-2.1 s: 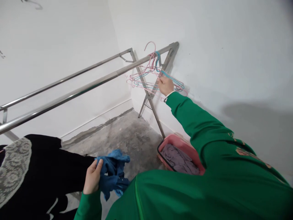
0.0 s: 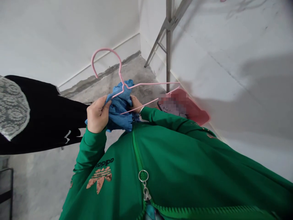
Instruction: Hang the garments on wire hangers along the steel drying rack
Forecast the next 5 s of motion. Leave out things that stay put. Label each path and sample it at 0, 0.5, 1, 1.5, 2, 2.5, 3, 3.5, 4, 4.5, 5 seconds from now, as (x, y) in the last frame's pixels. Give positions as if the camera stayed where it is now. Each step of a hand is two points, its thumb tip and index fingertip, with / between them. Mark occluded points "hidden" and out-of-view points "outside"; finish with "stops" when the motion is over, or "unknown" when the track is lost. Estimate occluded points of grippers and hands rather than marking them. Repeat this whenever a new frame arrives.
blue ruffled dress: (120, 109) (119, 111) (119, 107) (120, 106) (118, 105) (119, 103) (118, 102) (121, 104) (117, 102) (116, 103) (116, 100)
pink wire hanger: (127, 93) (110, 100) (101, 95) (110, 96) (111, 93) (113, 87) (117, 84) (109, 91) (96, 91) (98, 95) (101, 90)
left hand: (109, 101)/(112, 97) (96, 107)/(98, 103) (86, 104)/(87, 99) (95, 103)/(97, 98) (87, 104)/(89, 100) (83, 105)/(80, 96) (85, 105)/(85, 98) (100, 92)/(103, 91) (87, 92)/(90, 93) (88, 95)/(90, 96) (89, 99)/(89, 94)
right hand: (129, 106)/(130, 96) (147, 87)/(145, 85) (149, 99)/(144, 94) (140, 86)/(138, 86) (137, 80)/(138, 80) (140, 75)/(141, 76) (144, 74)/(143, 76) (139, 78)/(138, 80) (147, 79)/(152, 85) (149, 68)/(154, 72) (136, 76)/(138, 79)

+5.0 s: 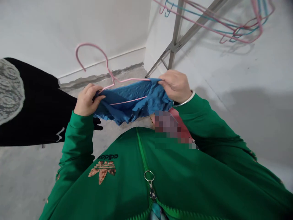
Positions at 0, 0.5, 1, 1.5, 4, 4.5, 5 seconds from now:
blue ruffled dress: (130, 101) (122, 116) (74, 119) (38, 117) (1, 73) stops
pink wire hanger: (118, 89) (104, 97) (26, 76) outside hidden hidden outside
light grey garment: (167, 125) hidden hidden hidden hidden (180, 82) (111, 98)
left hand: (104, 95)/(103, 91) (95, 95)/(99, 95) (79, 123)/(82, 121) (78, 137)/(83, 135) (154, 129)/(155, 122) (119, 81)/(117, 85) (44, 93)/(32, 91)
right hand: (157, 83)/(153, 86) (147, 102)/(150, 106) (81, 91)/(90, 96) (29, 91)/(43, 95) unknown

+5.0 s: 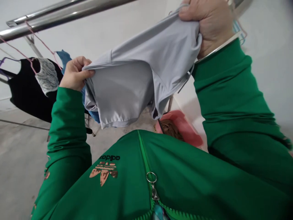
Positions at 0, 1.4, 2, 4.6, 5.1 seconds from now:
light grey garment: (140, 79) (122, 85) (129, 103) (153, 103) (135, 109)
left hand: (96, 70)/(86, 70) (90, 59)/(90, 62) (99, 97)/(103, 94) (125, 115)/(128, 115) unknown

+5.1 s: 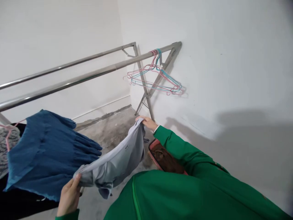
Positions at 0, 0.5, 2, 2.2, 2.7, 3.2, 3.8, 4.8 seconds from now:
light grey garment: (119, 160) (124, 161) (103, 161) (103, 155) (117, 155) (106, 159) (110, 156) (114, 153)
pink wire hanger: hidden hidden hidden (151, 135) (131, 151) (137, 144) (124, 153) (120, 126)

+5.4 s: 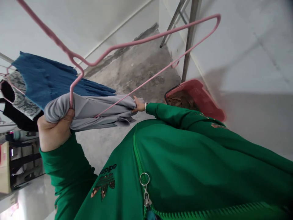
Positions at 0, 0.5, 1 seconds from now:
light grey garment: (96, 112) (101, 117) (115, 103)
pink wire hanger: (98, 72) (92, 105) (97, 102)
left hand: (77, 109)/(70, 97) (71, 129)/(66, 117) (70, 127)/(74, 114)
right hand: (131, 111)/(133, 97) (143, 76)/(146, 78) (151, 54)/(154, 55)

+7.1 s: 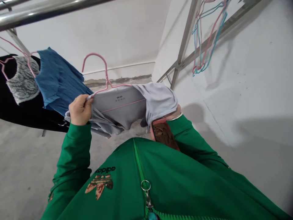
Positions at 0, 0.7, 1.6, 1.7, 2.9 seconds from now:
light grey garment: (126, 107) (136, 125) (147, 133) (147, 131) (136, 118)
pink wire hanger: (111, 95) (128, 118) (157, 148) (158, 147) (124, 109)
left hand: (92, 99)/(93, 100) (105, 122)/(107, 121) (129, 140)/(135, 140) (130, 139)/(135, 139) (108, 116)/(107, 117)

